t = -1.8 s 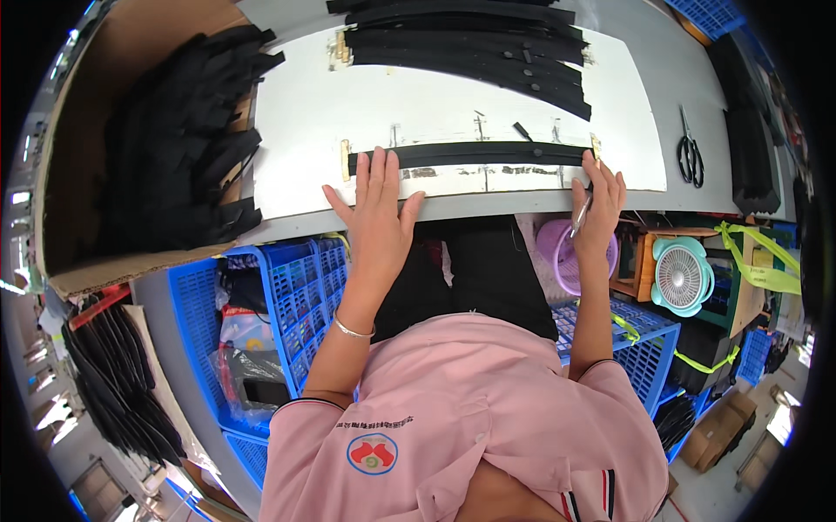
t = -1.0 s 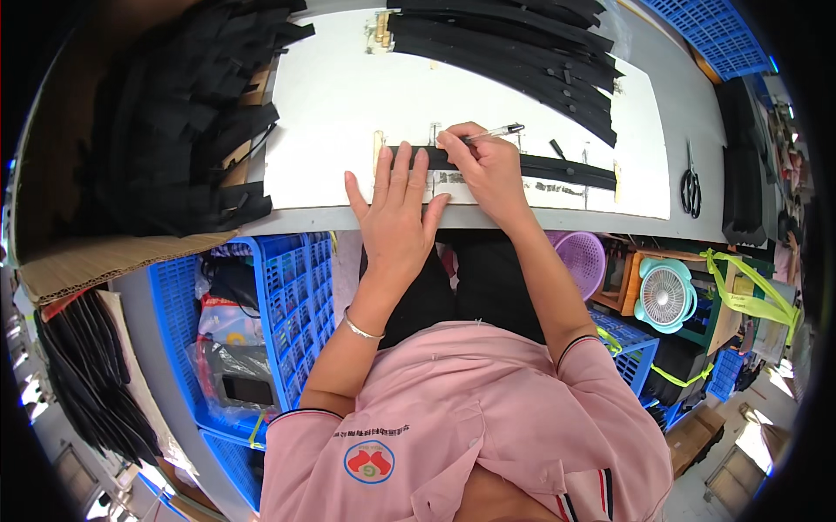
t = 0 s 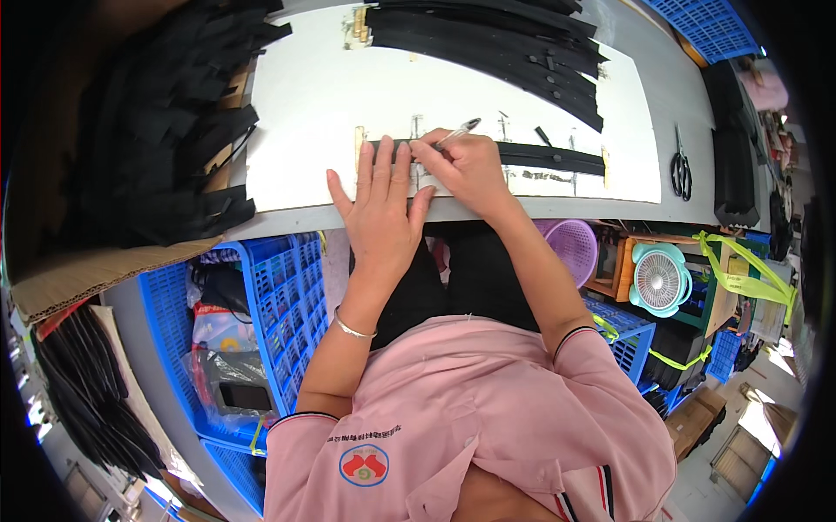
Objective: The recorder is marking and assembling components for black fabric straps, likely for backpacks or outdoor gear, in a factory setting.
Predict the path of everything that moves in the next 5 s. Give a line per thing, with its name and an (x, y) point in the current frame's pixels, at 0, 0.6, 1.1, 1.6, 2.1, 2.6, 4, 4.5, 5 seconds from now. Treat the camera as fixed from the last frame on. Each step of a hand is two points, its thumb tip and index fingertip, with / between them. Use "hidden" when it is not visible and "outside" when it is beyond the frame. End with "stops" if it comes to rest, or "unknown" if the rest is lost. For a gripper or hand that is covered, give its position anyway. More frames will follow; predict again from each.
clear ballpoint pen: (451, 136) (540, 131) (541, 135) (524, 136) (606, 147) (592, 148) (599, 177) (536, 75) (510, 54)
stack of black zipper strips: (491, 39) (491, 39) (491, 39) (491, 39) (491, 39) (491, 39) outside outside outside
left hand: (426, 190)/(403, 149) (422, 188)/(399, 144) (486, 189)/(482, 154) (479, 187)/(478, 153) (494, 186)/(491, 154) (552, 167)/(554, 156) outside outside (493, 3)/outside
right hand: (418, 150)/(422, 153) (506, 128)/(504, 134) (507, 130)/(505, 136) (503, 146)/(501, 150) (578, 139)/(568, 145) (567, 140)/(564, 143) (570, 155)/(570, 158) (515, 75)/(524, 53) (494, 54)/(504, 36)

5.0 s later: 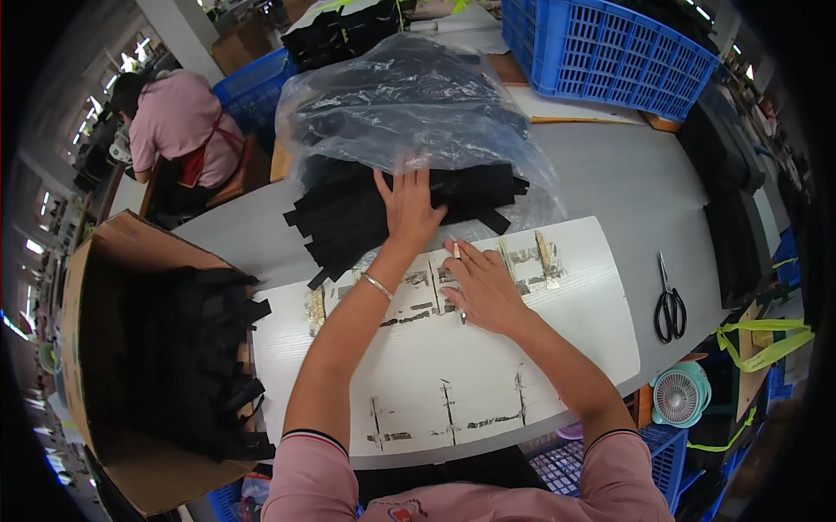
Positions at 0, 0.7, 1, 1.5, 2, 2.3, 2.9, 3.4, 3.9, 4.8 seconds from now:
clear ballpoint pen: (460, 284) (448, 280) (469, 255) (430, 203) (460, 232) (448, 229) (470, 229) (459, 232) (481, 204) (480, 231)
stack of black zipper strips: (402, 198) (401, 146) (405, 145) (350, 140) (386, 119) (376, 99) (404, 109) (401, 99) (385, 128) (334, 183)
clear plastic bag: (408, 111) (430, 99) (428, 94) (380, 111) (431, 124) (430, 120) (454, 126) (444, 129) (399, 142) (348, 187)
bundle of black zipper strips: (196, 424) (196, 424) (196, 424) (196, 424) (196, 424) (196, 424) (196, 424) (196, 424) (196, 424) (197, 402)
left hand: (443, 208)/(426, 152) (403, 130)/(409, 97) (410, 127)/(414, 103) (372, 113)/(366, 96) (371, 74)/(364, 58) (341, 55)/(327, 40) (412, 134)/(407, 87) (387, 79)/(375, 45) (391, 134)/(368, 105) (188, 390)/(193, 428)
right hand: (445, 290)/(451, 265) (435, 291)/(444, 264) (447, 268)/(453, 244) (429, 183)/(415, 171) (456, 209)/(453, 206) (445, 219)/(442, 210) (463, 213)/(460, 209) (456, 222)/(453, 210) (463, 202)/(452, 190) (450, 229)/(449, 212)

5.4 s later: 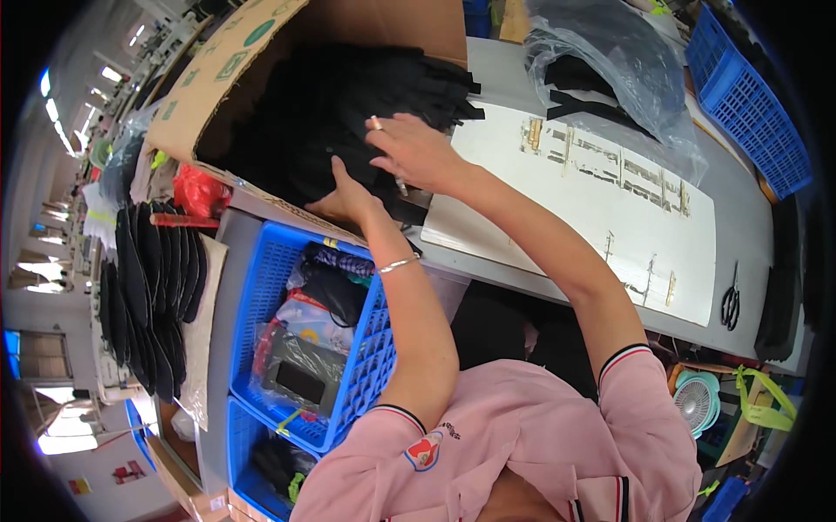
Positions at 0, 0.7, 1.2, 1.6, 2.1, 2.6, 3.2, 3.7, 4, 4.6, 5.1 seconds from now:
clear ballpoint pen: (389, 157) (339, 145) (335, 143) (349, 144) (456, 156) (552, 240) (545, 263) (611, 270) (673, 294) (688, 303) (688, 301)
bundle of black zipper strips: (327, 163) (315, 164) (317, 163) (339, 166) (389, 175) (422, 194) (409, 184) (424, 182) stops
black zipper strip: hidden hidden hidden hidden hidden (429, 244) (425, 226) (510, 245) (564, 256) (596, 262) (598, 261)
left hand: (332, 160)/(305, 205) (321, 164)/(320, 198) (319, 161)/(336, 155) (341, 166)/(358, 161) (431, 184)/(429, 178) (433, 223)/(421, 207) (439, 198)/(396, 197) (444, 229)/(404, 218) (525, 272)/(519, 248) (525, 257)/(526, 227) (524, 251)/(526, 225)
right hand: (373, 165)/(370, 142) (320, 164)/(340, 139) (319, 161)/(337, 137) (341, 165)/(352, 140) (438, 173)/(439, 143) (529, 245)/(545, 210) (527, 262)/(541, 241) (595, 259)/(602, 249) (655, 279)/(662, 269) (673, 287)/(682, 276) (672, 284)/(680, 273)

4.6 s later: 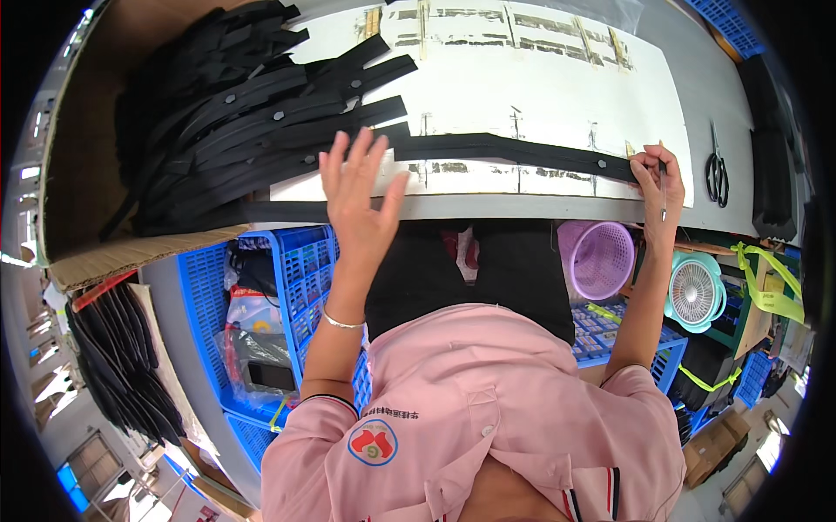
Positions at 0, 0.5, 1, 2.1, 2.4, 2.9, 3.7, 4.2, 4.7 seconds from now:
clear ballpoint pen: (662, 181) (660, 178) (656, 173) (662, 175) (675, 178) (669, 177) (628, 201) (637, 194) (489, 123)
left hand: (403, 177)/(388, 141) (402, 169)/(393, 137) (413, 189)/(405, 141) (440, 203)/(416, 150) (455, 216)/(425, 163) (443, 198)/(414, 150) (411, 199)/(391, 152) (428, 200)/(406, 152) (435, 199)/(409, 151)
right hand: (636, 162)/(644, 147) (633, 159)/(641, 143) (629, 155)/(636, 138) (631, 151)/(639, 134) (648, 155)/(656, 139) (643, 156)/(651, 140) (613, 173)/(629, 160) (620, 157)/(623, 140) (444, 132)/(436, 134)

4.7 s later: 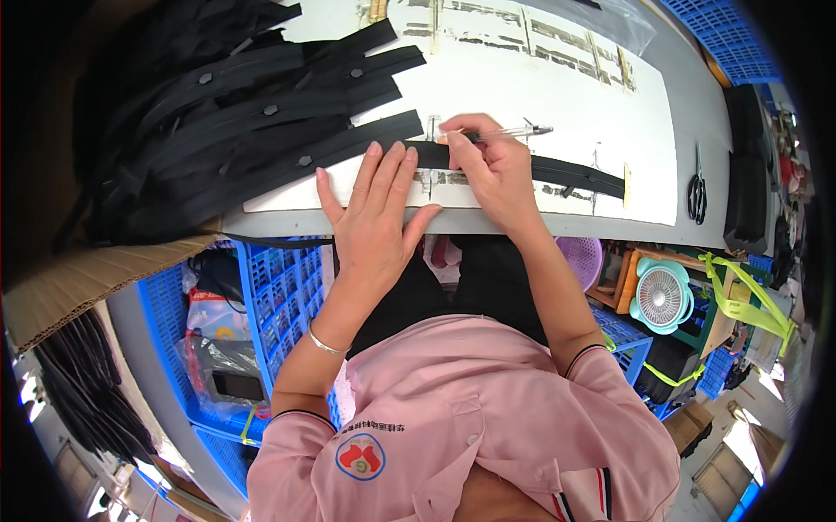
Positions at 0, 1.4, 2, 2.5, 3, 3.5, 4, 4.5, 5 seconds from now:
clear ballpoint pen: (502, 133) (480, 139) (524, 143) (566, 148) (563, 152) (545, 153) (635, 175) (614, 168) (616, 173)
left hand: (432, 208)/(410, 154) (436, 207)/(411, 156) (428, 209)/(407, 156) (425, 205)/(406, 154) (505, 168)/(505, 161) (504, 167)/(504, 160) (497, 168)/(499, 160) (575, 179)/(574, 169) (575, 178)/(576, 170)
right hand: (452, 137)/(441, 138) (436, 150)/(439, 151) (484, 147)/(482, 151) (533, 140)/(531, 146) (529, 143)/(528, 148) (522, 159)/(523, 166) (603, 161)/(599, 164) (590, 161)/(585, 161) (591, 171)/(586, 171)

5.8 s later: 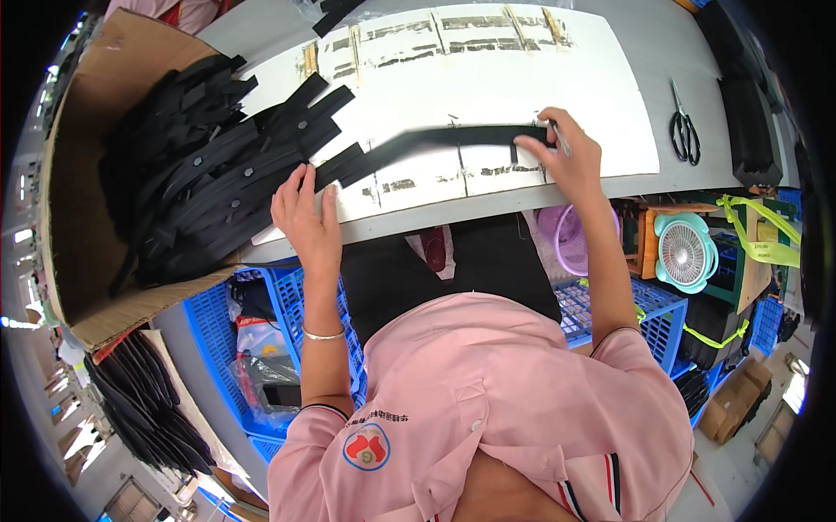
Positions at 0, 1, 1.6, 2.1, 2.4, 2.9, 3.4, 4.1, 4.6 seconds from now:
clear ballpoint pen: (559, 136) (578, 188) (586, 187) (438, 137) (423, 142) (415, 149) (481, 139) (493, 131) (499, 140)
black zipper strip: (438, 136) (468, 30) stops
black zipper strip: (255, 219) (453, 150) (452, 156) stops
left hand: (330, 190)/(314, 168) (424, 205)/(407, 173) (401, 209)/(367, 176) (403, 207)/(371, 172) unknown
right hand: (520, 137)/(542, 119) (557, 170)/(565, 143) (575, 161)/(572, 144) (393, 151)/(393, 149) (388, 156)/(392, 153) (386, 162)/(389, 162) (434, 146)/(433, 152) (465, 135)/(473, 142) (467, 138)/(473, 142)

